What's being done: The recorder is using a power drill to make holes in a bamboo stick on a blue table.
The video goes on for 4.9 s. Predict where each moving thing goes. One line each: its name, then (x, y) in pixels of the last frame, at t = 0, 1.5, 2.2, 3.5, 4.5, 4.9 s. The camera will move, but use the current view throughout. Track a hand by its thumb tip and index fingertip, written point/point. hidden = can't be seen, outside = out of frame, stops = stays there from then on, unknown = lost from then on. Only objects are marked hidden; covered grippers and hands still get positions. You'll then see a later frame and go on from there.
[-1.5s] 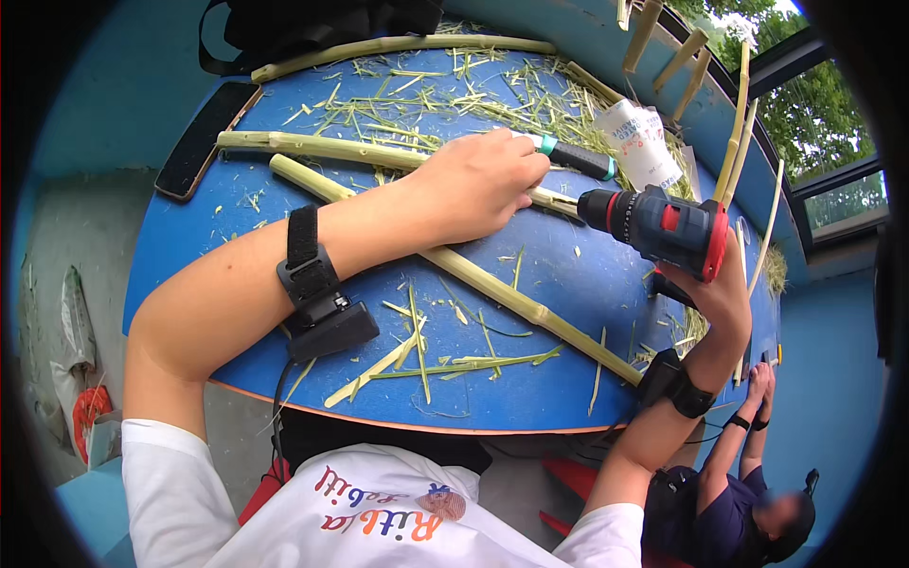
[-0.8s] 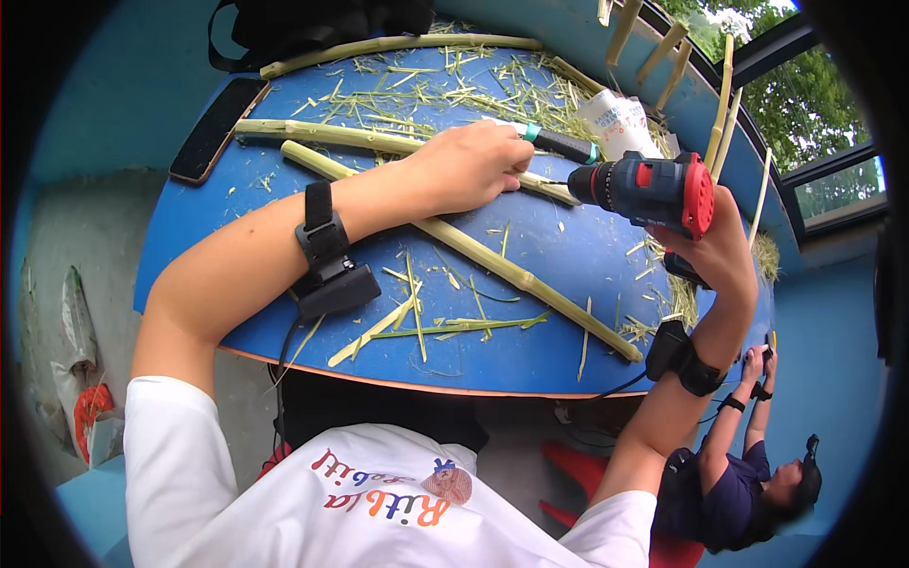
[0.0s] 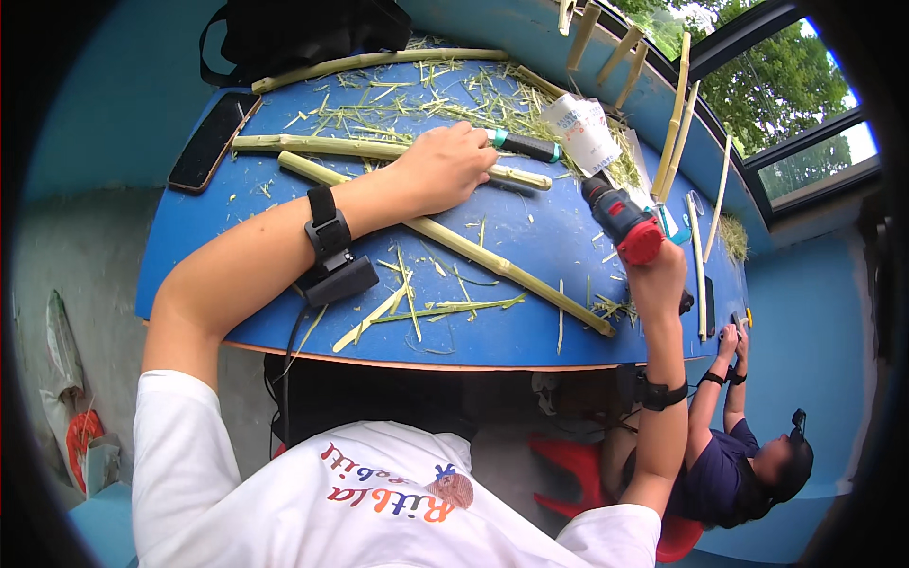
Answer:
red and dark blue cordless drill: (629, 227) (684, 210) (683, 233) (718, 226) stops
green bamboo stick: (391, 151) (436, 135) (441, 138) (624, 107) (624, 99) (597, 65)
left hand: (484, 180)/(485, 167) (535, 159)/(537, 140) (528, 157)/(534, 138) (546, 136)/(560, 87) (520, 176)/(524, 140) (528, 174)/(527, 125)
right hand: (623, 251)/(630, 230) (664, 212)/(673, 191) (667, 237)/(684, 219) (723, 35)/(709, 27) (640, 49)/(644, 51) (599, 9)/(617, 10)

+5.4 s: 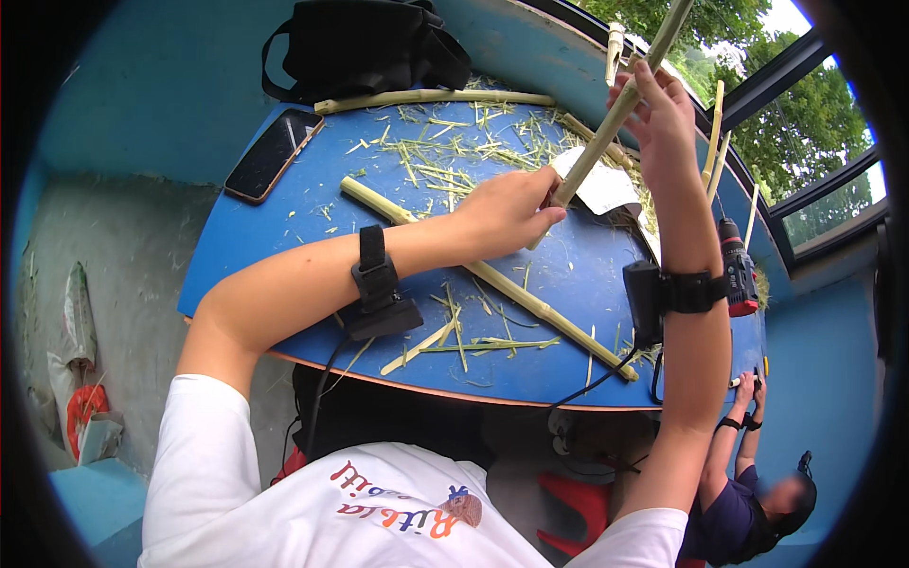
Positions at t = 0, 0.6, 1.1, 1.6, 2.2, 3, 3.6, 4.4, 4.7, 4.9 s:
red and dark blue cordless drill: (734, 277) (734, 277) (734, 277) (734, 277) (734, 277) (734, 277) (734, 277) (734, 277) (734, 277) (706, 280)
green bamboo stick: (614, 122) (597, 193) (676, 125) (627, 79) (501, 141) (496, 175) (756, 238) (712, 190) stops
green bamboo stick: (494, 280) (494, 280) (488, 228) (489, 242) (495, 258) (476, 270) (451, 281) (457, 277) (480, 264) (489, 261)
left hand: (565, 218)/(552, 199) (557, 256)/(504, 242) (455, 219)/(449, 209) (377, 212)/(383, 192) (412, 234)/(409, 223) (342, 234)/(343, 228) (304, 246)/(314, 225) (308, 240)/(320, 217) (342, 229)/(351, 212) (355, 230)/(359, 209)
right hand: (628, 71)/(635, 73) (608, 175)/(619, 167) (624, 143)/(627, 131) (631, 148)/(634, 118) (526, 166)/(527, 146) (560, 238)/(566, 232) (735, 262)/(729, 263) (728, 279)/(714, 269) (734, 317)/(706, 287) (693, 295)/(690, 269)

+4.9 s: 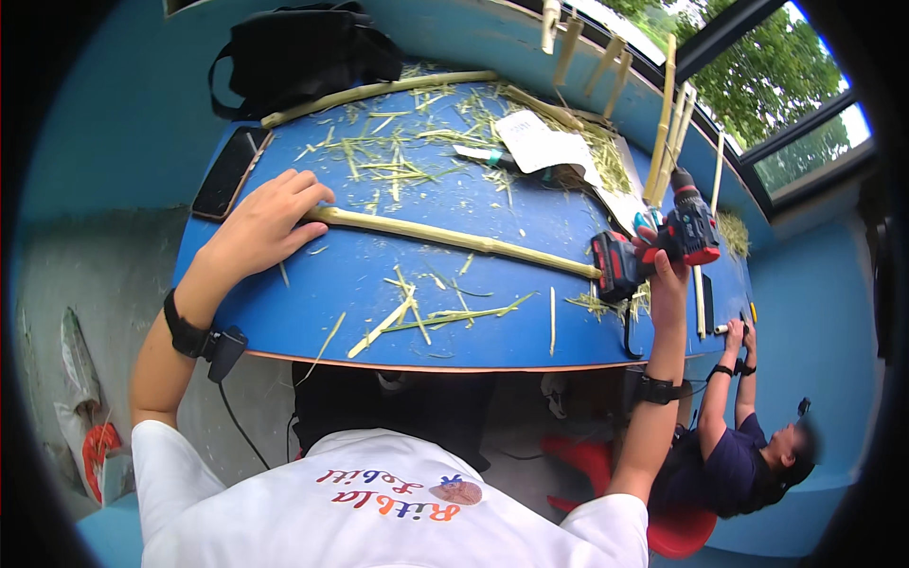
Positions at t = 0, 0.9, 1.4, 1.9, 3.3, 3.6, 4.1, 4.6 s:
red and dark blue cordless drill: (672, 237) (454, 214) (413, 220) (405, 226) (401, 222) (395, 224) (392, 225) (381, 226)
green bamboo stick: (454, 239) (416, 233) (407, 231) (400, 233) (408, 221) (405, 225) (410, 219) (412, 221)
left hand: (322, 228)/(323, 207) (346, 231)/(339, 218) (345, 233)/(338, 222) (346, 235)/(337, 224) (345, 229)/(338, 214) (349, 232)/(343, 216) stops
right hand: (670, 250)/(666, 224) (532, 259)/(532, 210) (500, 271)/(492, 220) (499, 273)/(489, 221) (505, 262)/(490, 212) (501, 261)/(487, 208) (498, 252)/(497, 231) (518, 253)/(501, 213)

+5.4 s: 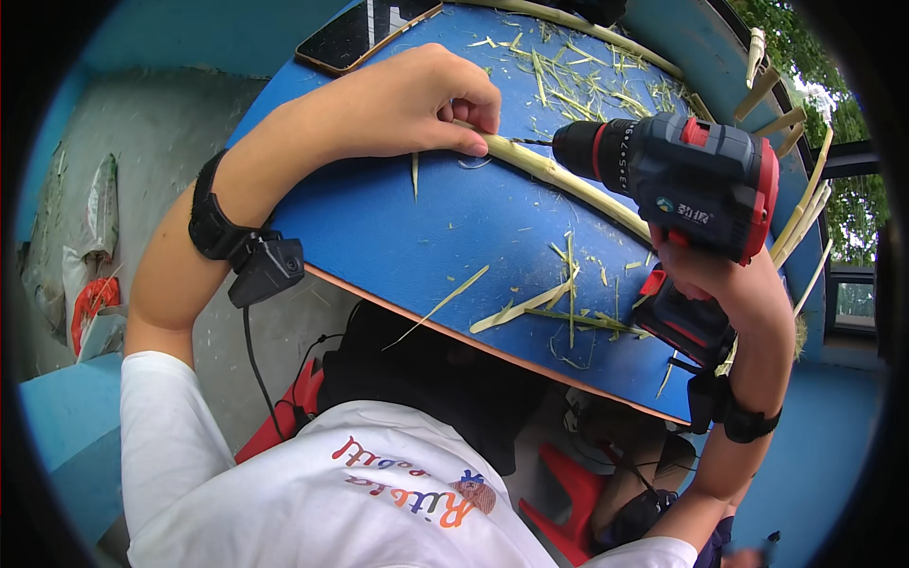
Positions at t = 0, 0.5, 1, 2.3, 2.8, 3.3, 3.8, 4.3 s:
red and dark blue cordless drill: (692, 192) (704, 197) (689, 209) (688, 190) (690, 190) (686, 179) (678, 172) (678, 175)
green bamboo stick: (561, 177) (560, 177) (540, 172) (555, 172) (552, 173) (555, 174) (546, 172) (541, 172)
left hand: (481, 152)/(476, 135) (479, 149)/(474, 132) (479, 150)/(476, 130) (474, 144)/(468, 124) (470, 146)/(462, 126) (459, 146)/(458, 123) (454, 145)/(451, 120) (449, 144)/(446, 120)
right hand: (662, 258)/(654, 226) (674, 262)/(666, 225) (663, 278)/(664, 222) (660, 263)/(658, 222) (653, 258)/(656, 224) (654, 232)/(660, 191) (649, 251)/(653, 207) (652, 257)/(656, 197)

